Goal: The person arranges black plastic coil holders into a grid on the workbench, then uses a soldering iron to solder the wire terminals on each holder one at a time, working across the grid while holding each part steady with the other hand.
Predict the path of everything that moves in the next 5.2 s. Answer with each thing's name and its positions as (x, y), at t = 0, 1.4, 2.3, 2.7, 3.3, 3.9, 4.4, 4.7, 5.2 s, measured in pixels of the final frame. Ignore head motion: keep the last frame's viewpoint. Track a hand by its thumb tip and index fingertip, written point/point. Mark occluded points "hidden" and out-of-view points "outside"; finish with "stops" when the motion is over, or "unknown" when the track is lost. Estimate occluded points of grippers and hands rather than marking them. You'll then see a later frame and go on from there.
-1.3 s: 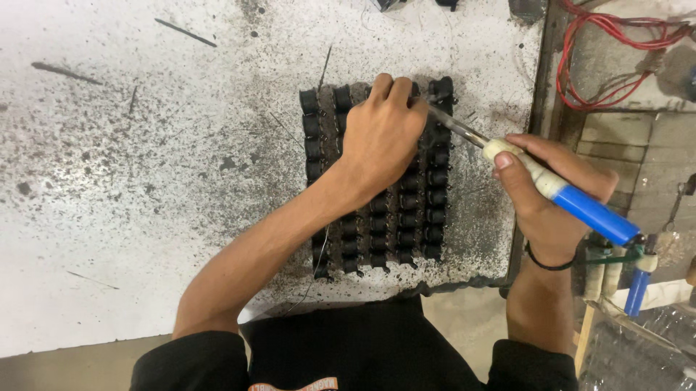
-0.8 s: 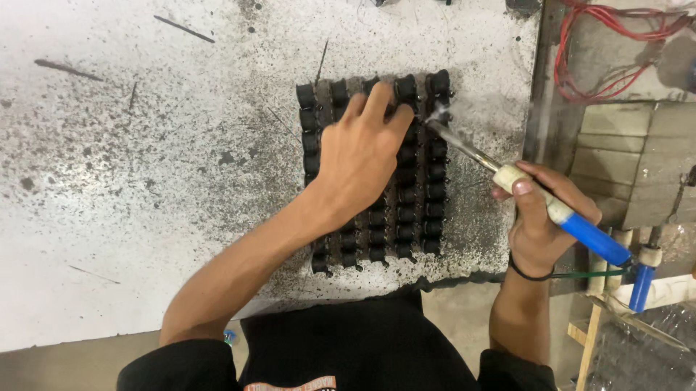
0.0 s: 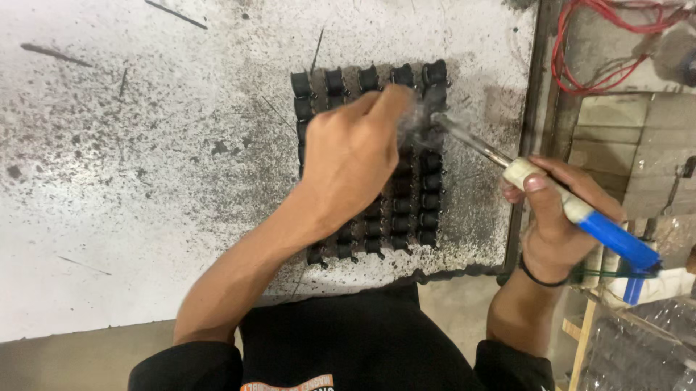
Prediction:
soldering iron with blue and cream handle: (546, 190) (519, 223) (527, 241) (507, 252) (488, 264) (502, 274) (491, 280) (512, 280) (495, 292)
thin solder wire: (301, 277) (304, 285) (408, 146) (412, 176) (420, 169) (408, 193) (413, 192) (411, 200) (407, 214)
left hand: (382, 121)/(400, 108) (375, 158)/(389, 132) (379, 168)/(392, 157) (384, 192)/(399, 171) (394, 199)/(405, 183) (380, 215)/(397, 188) (390, 218)/(402, 198) (392, 211)/(402, 194) (386, 227)/(397, 212)
right hand: (530, 177)/(540, 160) (512, 214)/(515, 200) (515, 231)/(525, 215) (498, 245)/(508, 232) (466, 245)/(488, 227) (493, 266)/(497, 251) (468, 265)/(484, 246) (489, 263)/(503, 243) (484, 281)/(492, 262)

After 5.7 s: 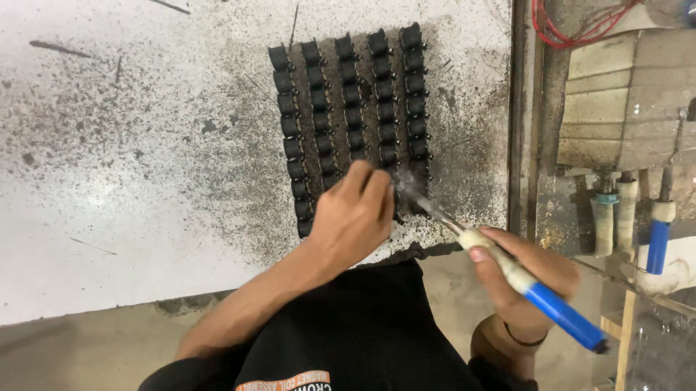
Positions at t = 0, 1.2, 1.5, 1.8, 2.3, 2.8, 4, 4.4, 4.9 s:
soldering iron with blue and cream handle: (500, 263) (493, 268) (472, 242) (478, 240) (482, 242) (475, 238) (473, 229) stops
left hand: (385, 194)/(384, 184) (346, 223)/(362, 204) (297, 206)/(312, 192) (263, 194)/(272, 183) (236, 187)/(238, 175) (231, 189)/(236, 174) (217, 206)/(224, 191) (220, 203)/(220, 187) (223, 203)/(227, 183)
right hand: (476, 248)/(489, 226) (477, 254)/(485, 234) (471, 241)/(473, 214) (472, 241)/(484, 207) (473, 233)/(503, 209) (464, 234)/(491, 208) (462, 227)/(487, 194) (462, 225)/(488, 194) (466, 226)/(494, 195)

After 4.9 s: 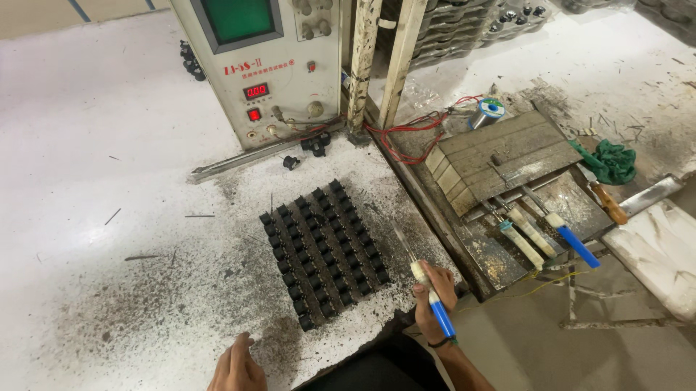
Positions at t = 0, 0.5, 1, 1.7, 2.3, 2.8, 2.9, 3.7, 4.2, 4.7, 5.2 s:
soldering iron with blue and cream handle: (423, 279) (423, 277) (425, 279) (422, 281) (426, 283) (433, 279) (426, 261) (383, 212) (376, 211) (385, 212) (389, 224)
thin solder wire: hidden hidden hidden hidden hidden hidden hidden (309, 216) (316, 217) (303, 210) (322, 227)
left hand: (242, 342)/(243, 323) (237, 337)/(232, 335) (245, 340)/(242, 341) (240, 330)/(234, 330) (224, 324)/(218, 316) (170, 275)/(168, 261) (235, 200)/(245, 194) (300, 224)/(302, 220) (306, 229)/(309, 219) (292, 223)/(293, 212) (311, 241)/(314, 232)
right hand: (412, 275)/(422, 250) (414, 274)/(422, 250) (413, 271)/(424, 249) (413, 280)/(422, 256) (414, 281)/(424, 257) (422, 289)/(426, 259) (424, 265)/(422, 245) (371, 216)/(370, 202) (360, 216)/(361, 202) (373, 213)/(376, 203) (375, 227)/(378, 213)

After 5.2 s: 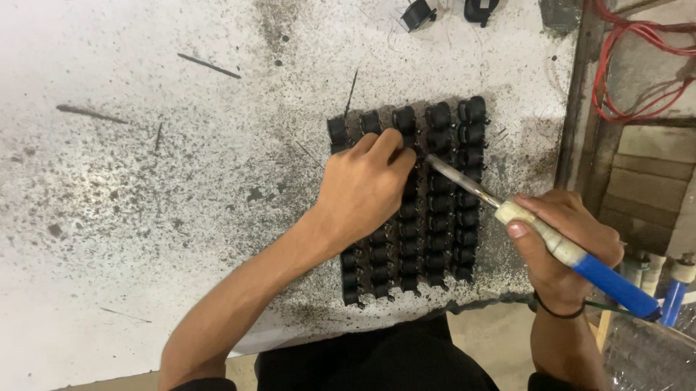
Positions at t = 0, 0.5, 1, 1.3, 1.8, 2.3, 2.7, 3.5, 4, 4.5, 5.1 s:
soldering iron with blue and cream handle: (539, 232) (538, 235) (559, 241) (540, 253) (529, 261) (552, 261) (549, 269) (530, 253) (553, 264) (530, 276) (539, 281)
thin solder wire: (419, 159) (419, 157) (414, 143) (410, 134) (420, 178) (407, 142) (414, 116) (419, 174) (409, 173) (418, 197) (400, 205)
left hand: (392, 171)/(402, 159) (393, 166)/(400, 157) (390, 172)/(404, 150) (383, 152)/(397, 138) (393, 192)/(404, 178) (400, 176)/(399, 149) (402, 155)/(406, 104) (395, 184)/(406, 170) (381, 195)/(399, 172) (394, 213)/(406, 193) (372, 230)/(392, 205)
right hand: (511, 220)/(527, 197) (506, 221)/(524, 199) (524, 222)/(540, 193) (518, 248)/(533, 222) (501, 244)/(515, 223) (530, 251)/(543, 230) (540, 264)/(548, 242) (497, 242)/(512, 221) (516, 248)/(534, 220) (506, 267)/(519, 242) (516, 269)/(524, 245)

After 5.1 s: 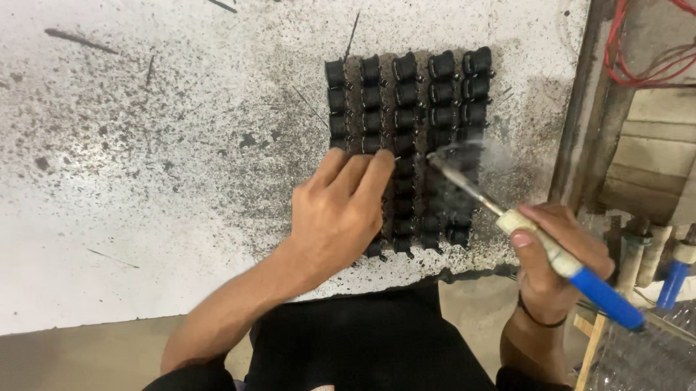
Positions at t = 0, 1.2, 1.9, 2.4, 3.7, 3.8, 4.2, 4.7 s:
soldering iron with blue and cream handle: (536, 241) (516, 282) (531, 291) (513, 303) (505, 324) (502, 328) (501, 330) (521, 327)
thin solder wire: (397, 159) (404, 196) (405, 201) (414, 218) (413, 237) (414, 237) (415, 233) (392, 243)
left hand: (367, 186)/(388, 158) (377, 214)/(395, 188) (377, 218)/(392, 199) (392, 245)/(402, 215) (393, 254)/(402, 231) (395, 255)/(403, 232) (397, 254)/(403, 236) (371, 259)/(385, 243)
right hand: (513, 228)/(524, 205) (495, 273)/(506, 250) (503, 276)/(516, 249) (495, 296)/(508, 271) (481, 317)/(498, 290) (480, 317)/(496, 293) (474, 312)/(489, 290) (495, 312)/(508, 287)

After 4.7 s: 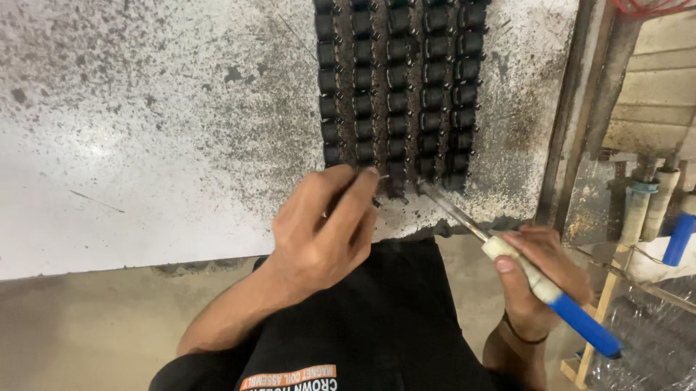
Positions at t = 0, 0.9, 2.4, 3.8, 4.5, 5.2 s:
soldering iron with blue and cream handle: (520, 268) (491, 298) (492, 302) (487, 253) (479, 254) (497, 223)
thin solder wire: (384, 177) (403, 196) (364, 202) (379, 166) (380, 165) (382, 186)
left hand: (362, 197)/(376, 174) (400, 216)/(406, 199) (355, 212)/(357, 199) (362, 183)/(368, 158) (365, 186)/(368, 169) (349, 194)/(360, 172)
right hand: (493, 254)/(507, 231) (466, 283)/(486, 266) (463, 280)/(477, 259) (469, 250)/(484, 224) (460, 241)/(476, 219) (487, 223)/(508, 200)

